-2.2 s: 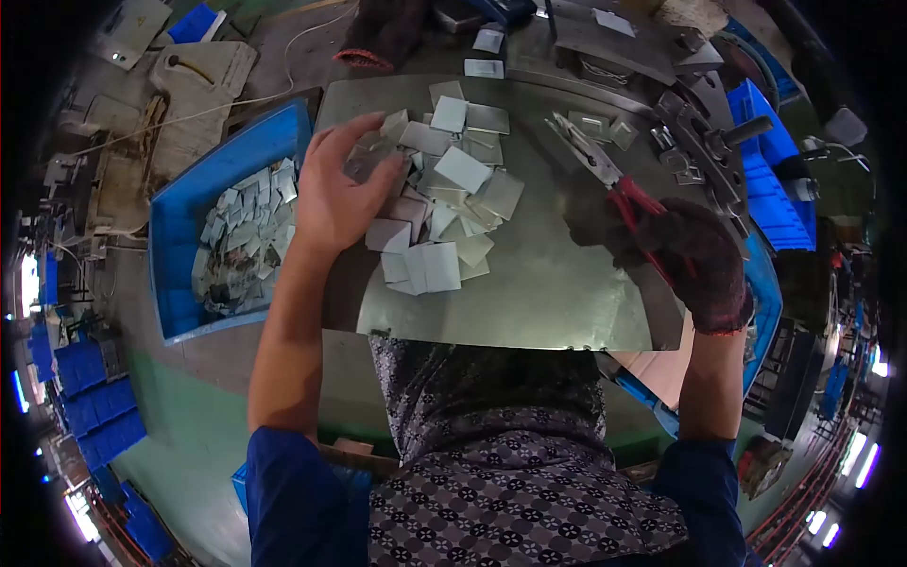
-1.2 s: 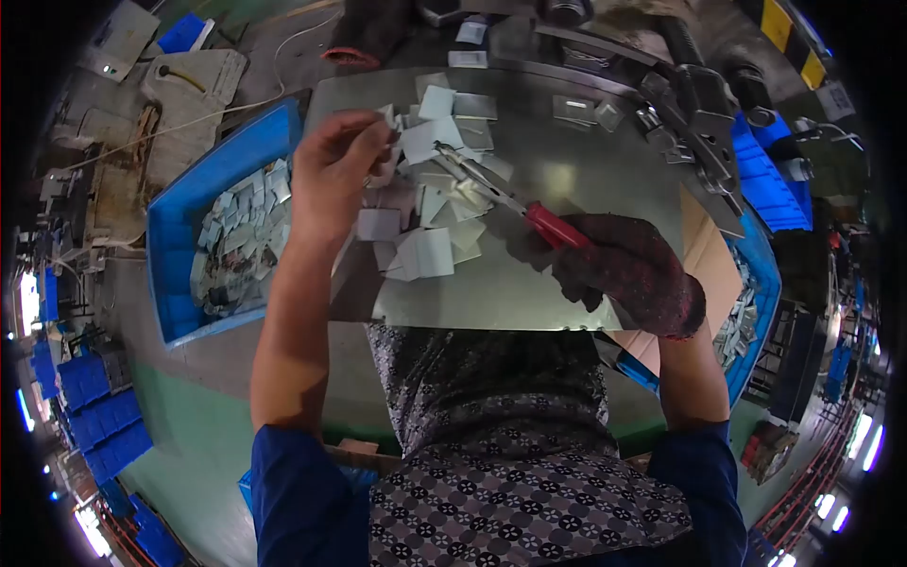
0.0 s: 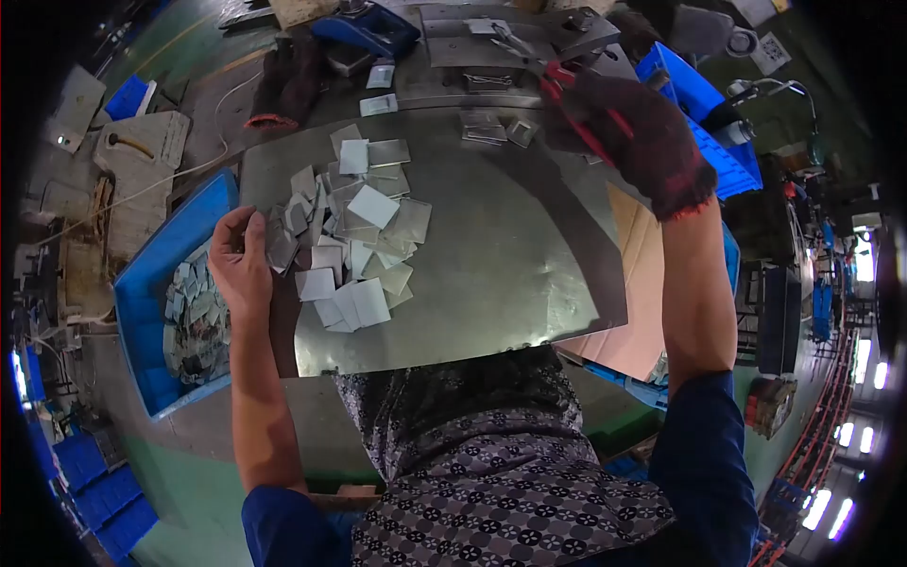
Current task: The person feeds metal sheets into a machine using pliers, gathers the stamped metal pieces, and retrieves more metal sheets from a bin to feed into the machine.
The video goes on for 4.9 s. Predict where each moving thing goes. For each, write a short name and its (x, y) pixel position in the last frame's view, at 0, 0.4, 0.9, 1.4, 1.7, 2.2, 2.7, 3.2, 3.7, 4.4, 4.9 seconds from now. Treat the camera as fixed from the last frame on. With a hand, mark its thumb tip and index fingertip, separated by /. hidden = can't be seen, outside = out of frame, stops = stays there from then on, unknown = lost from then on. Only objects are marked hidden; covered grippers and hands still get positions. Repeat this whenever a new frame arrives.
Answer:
red-handled pliers: (550, 72) (494, 186) (442, 248) (383, 293) (413, 253) (561, 84) (542, 62) (495, 171) (425, 283) (488, 175) (556, 89)
small metal sheet: (281, 248) (278, 246) (282, 249) (307, 228) (324, 199) (494, 43) (489, 27) stops
small metal sheet: hidden hidden hidden hidden hidden (289, 262) (289, 262) (278, 264) (282, 255) (414, 116) (489, 52)
left hand: (258, 217)/(253, 209) (279, 270)/(260, 240) (265, 252)/(259, 246) (273, 238)/(272, 235) (271, 255)/(264, 235) outside/(366, 539) outside/(381, 543) (285, 280)/(260, 260) (263, 261)/(258, 254) (254, 253)/(249, 247) (256, 257)/(253, 253)
right hand: (588, 116)/(575, 99) (550, 231)/(533, 209) (513, 274)/(480, 257) (448, 312)/(414, 296) (474, 284)/(448, 269) (589, 122)/(573, 117) (564, 92)/(546, 95) (559, 215)/(542, 197) (496, 300)/(459, 278) (537, 222)/(525, 218) (608, 97)/(583, 107)

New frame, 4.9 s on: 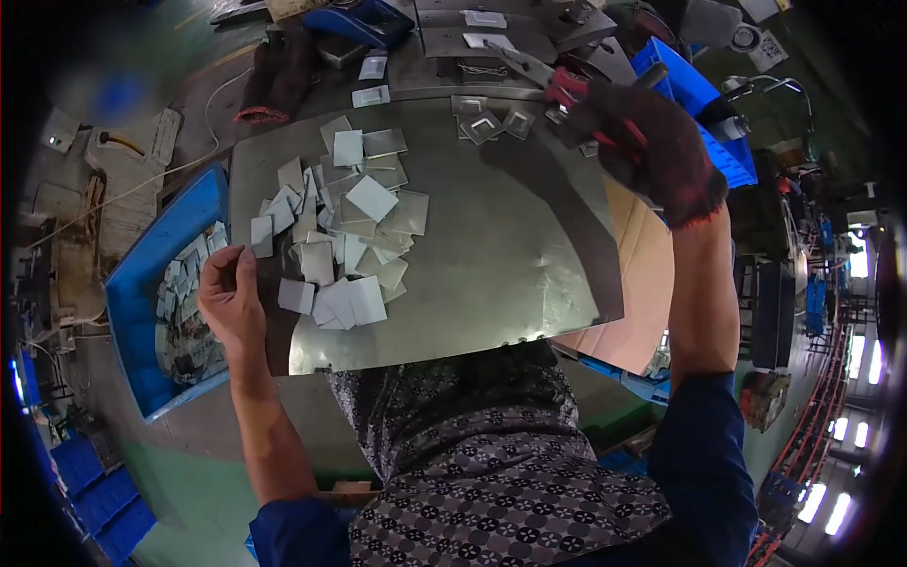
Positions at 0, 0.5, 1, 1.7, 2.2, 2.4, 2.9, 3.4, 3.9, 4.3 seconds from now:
red-handled pliers: (556, 79) (560, 80) (540, 49) (448, 217) (389, 288) (478, 138) (563, 90) (571, 82) (542, 47) (480, 186)
small metal sheet: (485, 18) (481, 55) (439, 125) stops
small metal sheet: (486, 41) (487, 43) (483, 17) (482, 19) (482, 19) (482, 19) (482, 19) (488, 75) (485, 128) hidden
small metal sheet: (262, 235) (262, 235) (262, 235) (260, 238) (297, 249) (390, 85) (491, 47) (495, 37) (484, 15) (475, 19)
left hand: (245, 254)/(242, 250) (247, 254)/(244, 250) (250, 254)/(244, 248) (256, 245)/(242, 232) (268, 245)/(268, 240) (243, 250)/(241, 246) (251, 252)/(247, 247) (253, 251)/(249, 247) (252, 251)/(250, 248) (259, 245)/(240, 227)
right hand: (609, 88)/(583, 98) (612, 109)/(589, 100) (581, 94)/(565, 68) (507, 238)/(483, 242) (450, 320)/(422, 296) (526, 180)/(503, 175) (608, 99)/(581, 105) (628, 117)/(594, 112) (571, 87)/(556, 82) (527, 236)/(502, 224)

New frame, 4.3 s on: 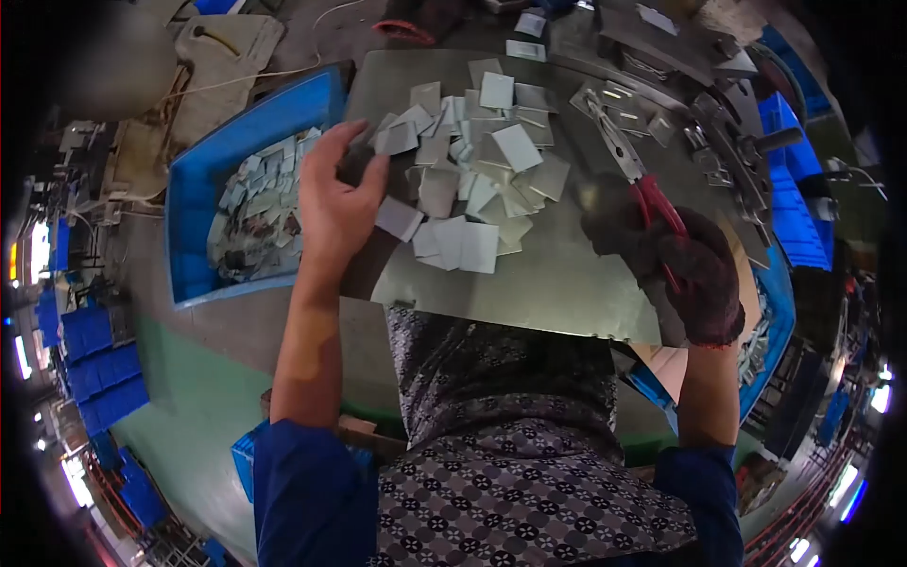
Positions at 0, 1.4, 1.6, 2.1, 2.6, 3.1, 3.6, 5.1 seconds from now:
red-handled pliers: (641, 177) (724, 77) (735, 107) (720, 75) (664, 163) (594, 208) (564, 237) (581, 242)
small metal sheet: (658, 18) (658, 18) (663, 43) (647, 112) stops
small metal sheet: (397, 139) (666, 18) (678, 43) (676, 23) (670, 140) stops
small metal sheet: hidden (385, 135) (385, 135) (385, 135) (385, 135) (403, 145) (399, 157) (412, 161)
left hand: (377, 156)/(362, 131) (353, 162)/(350, 152) (356, 164)/(352, 156) (365, 167)/(360, 158) (388, 162)/(373, 136) (398, 153)/(384, 130) (400, 168)/(378, 137) (401, 191)/(390, 170)
right hand: (673, 242)/(646, 221) (735, 137)/(728, 105) (766, 168)/(748, 140) (744, 92)/(719, 92) (707, 222)/(690, 199) (657, 269)/(633, 228) (633, 286)/(608, 246) (633, 299)/(606, 284)

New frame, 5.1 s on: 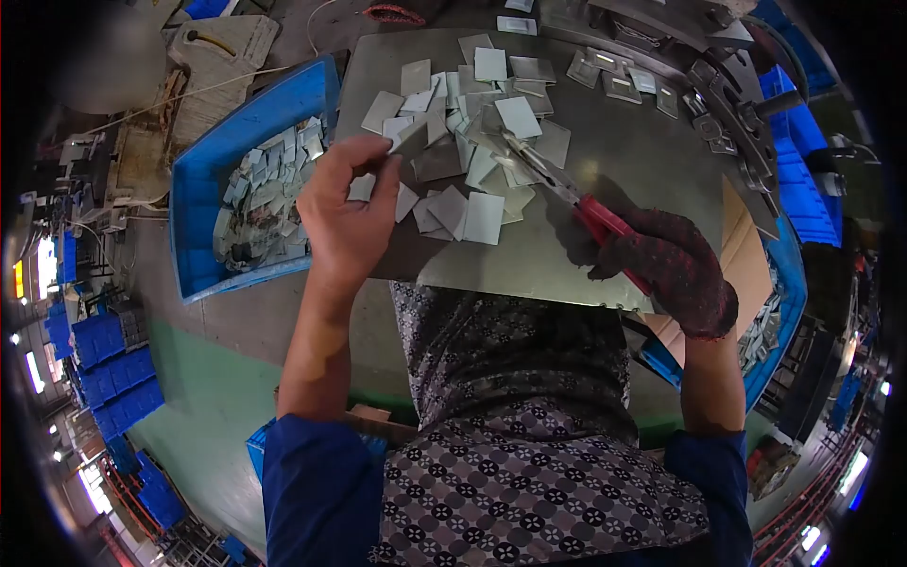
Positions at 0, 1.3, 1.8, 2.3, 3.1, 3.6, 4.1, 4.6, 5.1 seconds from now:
red-handled pliers: (580, 203) (727, 46) (716, 41) (699, 112) (608, 217) (596, 210) (728, 58) (708, 36) (653, 146)
small metal sheet: (407, 135) outside outside outside hidden hidden (670, 1) (665, 97) hidden
small metal sheet: (517, 118) (517, 118) (517, 118) (517, 118) (455, 121) (500, 125) (685, 1) outside outside
left hand: (396, 163)/(384, 143) (363, 145)/(354, 132) (361, 146)/(354, 136) (407, 146)/(392, 123) (450, 98)/(447, 82) (430, 92)/(424, 85) (373, 120)/(366, 118) (375, 120)/(368, 117) (476, 141)/(478, 97)
right hand: (637, 259)/(608, 246) (747, 91)/(726, 66) (741, 97)/(730, 76) (730, 177)/(730, 160) (666, 262)/(632, 225) (660, 261)/(623, 242) (760, 99)/(740, 80) (727, 61)/(706, 59) (700, 212)/(684, 181)

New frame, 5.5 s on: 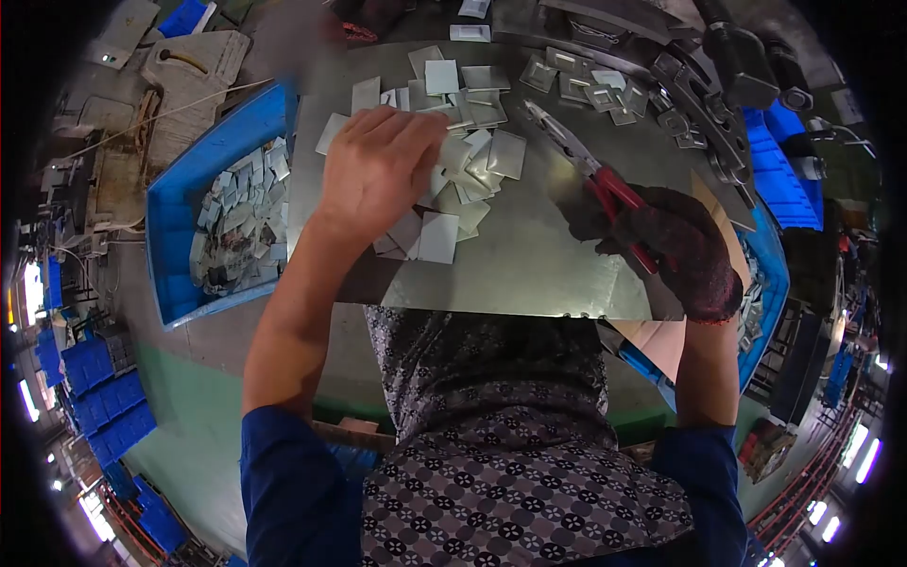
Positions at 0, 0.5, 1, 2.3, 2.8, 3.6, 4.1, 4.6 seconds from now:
red-handled pliers: (595, 173) (540, 211) (682, 31) (633, 143) (547, 206) (701, 61) (690, 58) (611, 183)
small metal sheet: (453, 128) (444, 123) outside hidden hidden (598, 75) (573, 119) (563, 114)
small metal sheet: (506, 155) (506, 155) (506, 155) (509, 133) (447, 124) outside outside outside
left hand: (431, 138)/(437, 115) (396, 112)/(391, 102) (331, 137)/(326, 135) (505, 166)/(504, 143) (409, 115)/(411, 112) (335, 131)/(330, 131) (342, 133)/(331, 125) (495, 91)/(488, 60)
right hand: (650, 223)/(616, 197) (602, 261)/(568, 233) (728, 108)/(705, 80) (672, 223)/(660, 198) (607, 258)/(569, 224) (743, 117)/(716, 107) (727, 119)/(717, 86) (651, 223)/(628, 219)

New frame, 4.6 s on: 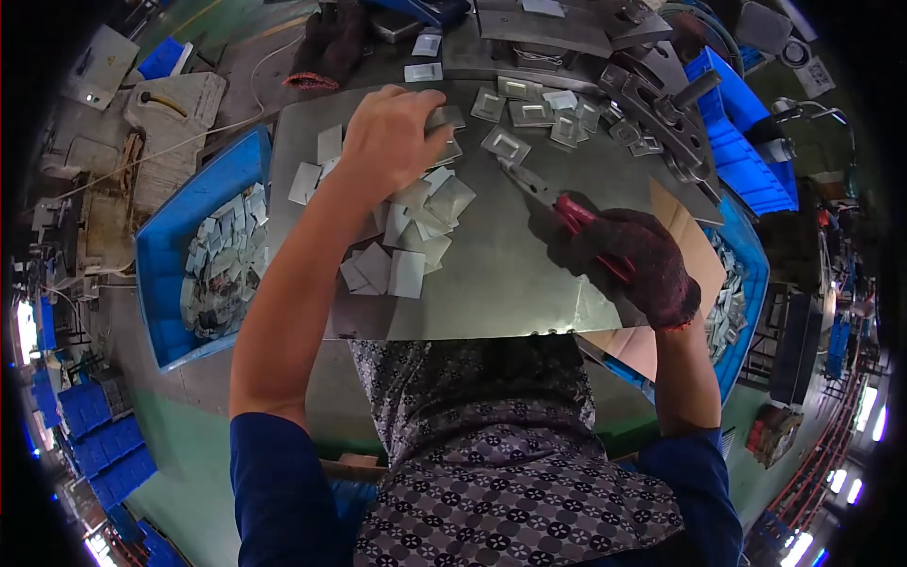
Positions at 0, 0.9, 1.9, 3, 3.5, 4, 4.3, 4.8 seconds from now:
red-handled pliers: (558, 203) (528, 220) (618, 73) (570, 172) (520, 224) (608, 78) (627, 73) (600, 39)
small metal sheet: (506, 145) (525, 133) stops
small metal sheet: (543, 6) hidden (538, 83) hidden hidden hidden hidden hidden
small metal sheet: (444, 118) (446, 154) (552, 9) hidden hidden (563, 6) (562, 23) (563, 100)
small metal sheet: hidden hidden (459, 155) (452, 155) (422, 149) (549, 10) (573, 20) (558, 0)
left hand: (446, 130)/(438, 100) (379, 123)/(380, 99) (304, 175)/(296, 168) (449, 170)/(449, 128) (401, 132)/(397, 126) (307, 169)/(304, 165) stops
right hand: (600, 235)/(579, 234) (584, 262)/(549, 231) (670, 89)/(634, 105) (597, 224)/(576, 210) (572, 265)/(545, 236) (637, 146)/(614, 117) (663, 111)/(642, 104) (628, 101)/(604, 63)

